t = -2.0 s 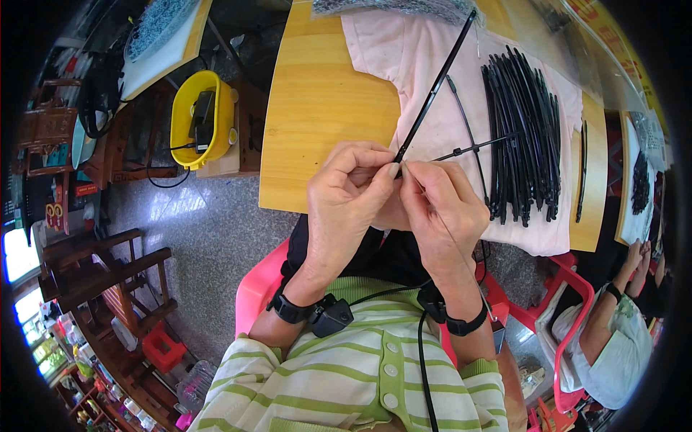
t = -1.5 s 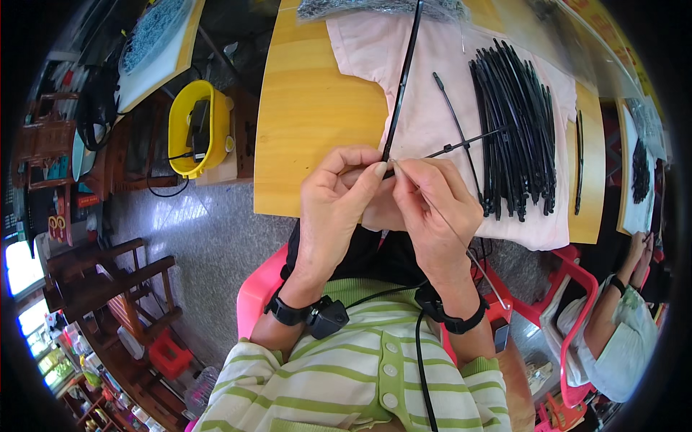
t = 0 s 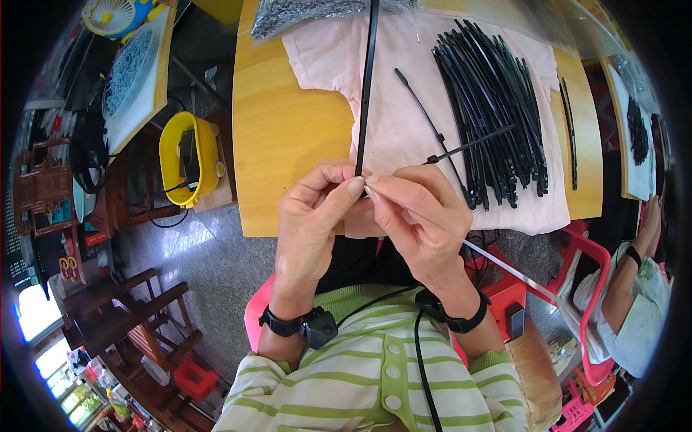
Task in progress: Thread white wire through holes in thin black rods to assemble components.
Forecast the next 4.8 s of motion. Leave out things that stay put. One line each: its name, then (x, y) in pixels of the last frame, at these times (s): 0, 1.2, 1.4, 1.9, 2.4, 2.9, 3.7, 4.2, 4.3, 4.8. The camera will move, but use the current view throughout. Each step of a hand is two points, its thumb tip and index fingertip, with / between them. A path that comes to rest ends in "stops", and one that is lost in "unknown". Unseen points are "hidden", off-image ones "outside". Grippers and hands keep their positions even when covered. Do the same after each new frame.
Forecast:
hinged black rod: (365, 103) (368, 113) (337, 117) (333, 119) (386, 116) (398, 110) (343, 107) (334, 117) (335, 119) (328, 129)
thin white wire: (476, 247) (484, 224) (476, 216) (450, 254) (440, 257) (426, 266) (447, 245) (448, 255) (448, 256) (447, 249)
left hand: (354, 181)/(359, 171) (362, 190)/(366, 181) (351, 188)/(353, 173) (346, 185)/(358, 170) (366, 194)/(360, 167) (363, 187)/(361, 169) (357, 170)/(361, 157) (376, 178)/(375, 161) (378, 179)/(377, 163) (356, 165)/(366, 165)
right hand: (378, 197)/(380, 180) (404, 201)/(401, 186) (398, 200)/(397, 186) (392, 204)/(395, 190) (387, 203)/(397, 195) (385, 197)/(394, 189) (386, 188)/(391, 174) (394, 193)/(406, 189) (397, 196)/(407, 191) (401, 195)/(411, 187)

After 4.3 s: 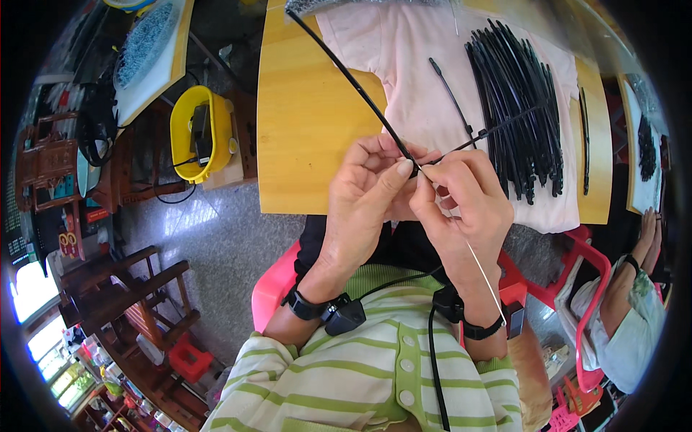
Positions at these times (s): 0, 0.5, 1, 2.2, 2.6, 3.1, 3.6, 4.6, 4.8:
hinged black rod: (368, 100) (361, 110) (358, 113) (348, 107) (350, 101) (349, 105) (327, 119) (321, 107) (305, 139)
thin white wire: (469, 246) (468, 239) (464, 242) (463, 237) (474, 236) (486, 202) (484, 219) (463, 186) (472, 199)
left hand: (407, 164)/(406, 148) (386, 148)/(395, 149) (380, 151)/(384, 150) (382, 158)/(389, 156) (394, 174)/(395, 159) (393, 169)/(394, 160) (377, 171)/(377, 165) (344, 154)/(351, 139) (336, 178)/(342, 167)
right hand: (423, 183)/(435, 178) (427, 182)/(439, 175) (417, 187)/(432, 180) (418, 192)/(425, 176) (428, 192)/(433, 181) (429, 182)/(423, 176) (419, 189)/(417, 174) (427, 183)/(433, 185) (390, 192)/(397, 194)

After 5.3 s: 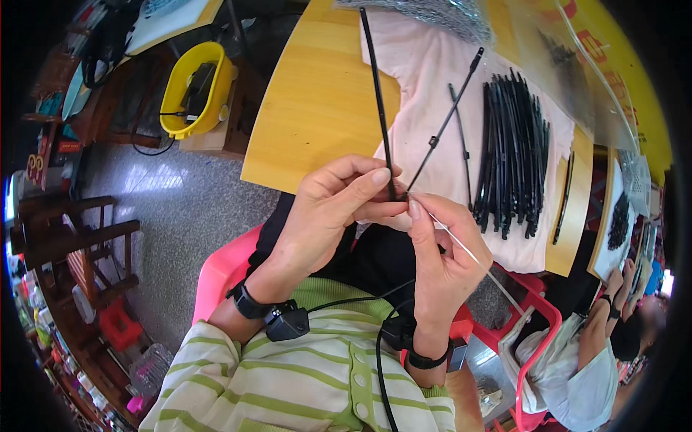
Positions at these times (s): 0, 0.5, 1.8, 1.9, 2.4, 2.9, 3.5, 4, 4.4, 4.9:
hinged black rod: (382, 113) (368, 109) (376, 106) (377, 104) (359, 98) (375, 107) (381, 125) (390, 136) (388, 137) (412, 142)
thin white wire: (472, 256) (441, 269) (410, 282) (413, 285) (417, 284) (466, 210) (490, 179) (492, 172) (497, 200) (486, 165)
left hand: (375, 171)/(389, 173) (368, 164)/(381, 162) (369, 169)/(378, 163) (371, 170)/(379, 165) (365, 163)/(371, 163) (370, 165)/(377, 164) (374, 175)/(383, 180) (380, 175)/(390, 182) (379, 174)/(390, 181) (405, 205)/(399, 206)
right hand: (415, 211)/(419, 199) (409, 209)/(415, 193) (393, 215)/(405, 197) (392, 217)/(405, 197) (395, 223)/(395, 198) (419, 201)/(420, 188) (432, 191)/(423, 189) (433, 194)/(429, 190) (430, 206)/(425, 206) (438, 195)/(440, 180)

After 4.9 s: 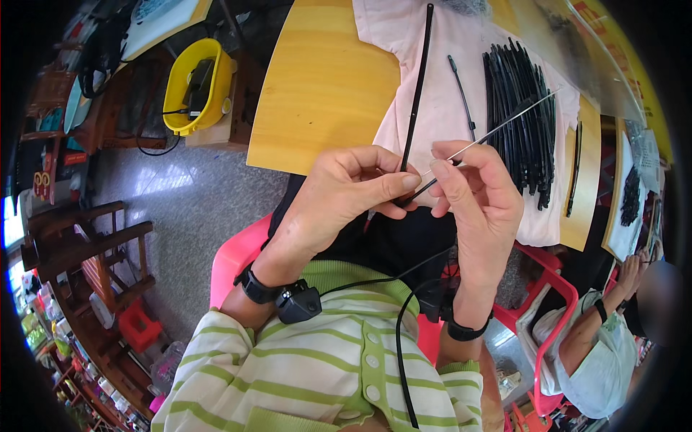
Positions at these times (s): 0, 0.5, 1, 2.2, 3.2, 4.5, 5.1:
hinged black rod: (414, 113) (422, 112) (452, 124) (466, 96) (448, 82) (450, 102) (467, 125)
thin white wire: (492, 132) (485, 127) (489, 136) (509, 123) (489, 106) (475, 110) (477, 138)
left hand: (413, 178)/(407, 180) (413, 179)/(404, 179) (414, 188)/(405, 188) (430, 140)/(431, 145) (421, 131)/(418, 128) (412, 140)/(415, 143) (415, 156)/(415, 154)
right hand: (446, 166)/(446, 150) (469, 161)/(496, 143) (472, 162)/(460, 149) (481, 134)/(470, 135) (460, 126)/(447, 122) (448, 132)/(440, 138) (523, 121)/(506, 129)

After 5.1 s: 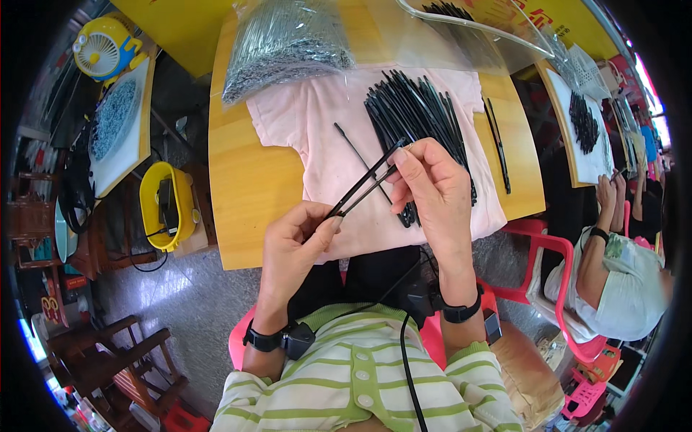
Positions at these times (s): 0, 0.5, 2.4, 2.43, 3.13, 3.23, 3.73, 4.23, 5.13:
hinged black rod: (363, 179) (374, 179) (406, 66) (433, 47) (455, 33) (452, 33) hidden hidden hidden
thin white wire: (376, 185) (384, 177) (407, 66) (435, 48) (456, 33) (453, 33) hidden hidden hidden
left hand: (336, 221)/(338, 217) (337, 225)/(350, 219) (359, 147)/(370, 143) (353, 145)/(368, 141) (356, 159)/(365, 166) (354, 159)/(364, 164) (360, 159)/(370, 163) (357, 145)/(368, 151) (373, 208)/(387, 211)
right hand: (404, 153)/(396, 166) (401, 174)/(382, 170) (445, 136)/(453, 133) (466, 116)/(472, 115) (460, 39)/(473, 45) (457, 42)/(469, 48) (468, 14)/(477, 24) (446, 178)/(456, 176) (390, 213)/(395, 211)

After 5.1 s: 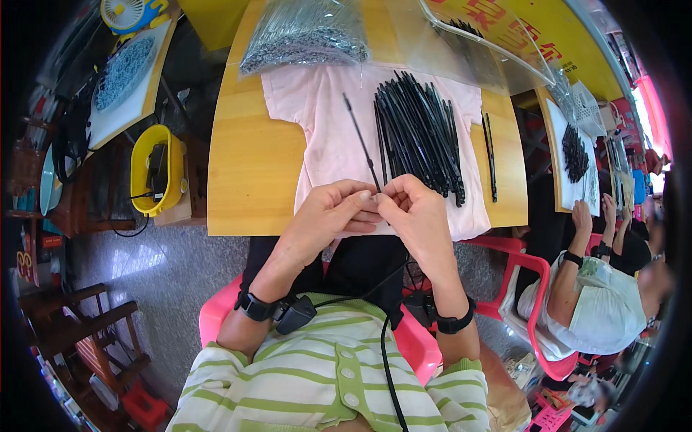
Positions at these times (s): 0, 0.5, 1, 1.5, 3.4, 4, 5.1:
hinged black rod: (368, 158) (389, 168) (378, 162) (360, 155) (329, 154) (377, 158) (366, 153)
thin white wire: (360, 70) (360, 70) (360, 70) hidden (393, 147) (432, 181) (422, 212)
left hand: (368, 192)/(379, 199) (370, 203)/(375, 198) (351, 201)/(354, 191) (336, 198)/(343, 187) (316, 186)/(315, 180) (342, 199)/(348, 192) (328, 192)/(334, 178)
right hand: (382, 200)/(386, 199) (383, 207)/(388, 210) (373, 201)/(370, 202) (354, 196)/(355, 197) (370, 207)/(367, 212) (370, 198)/(368, 194) (370, 206)/(373, 197)

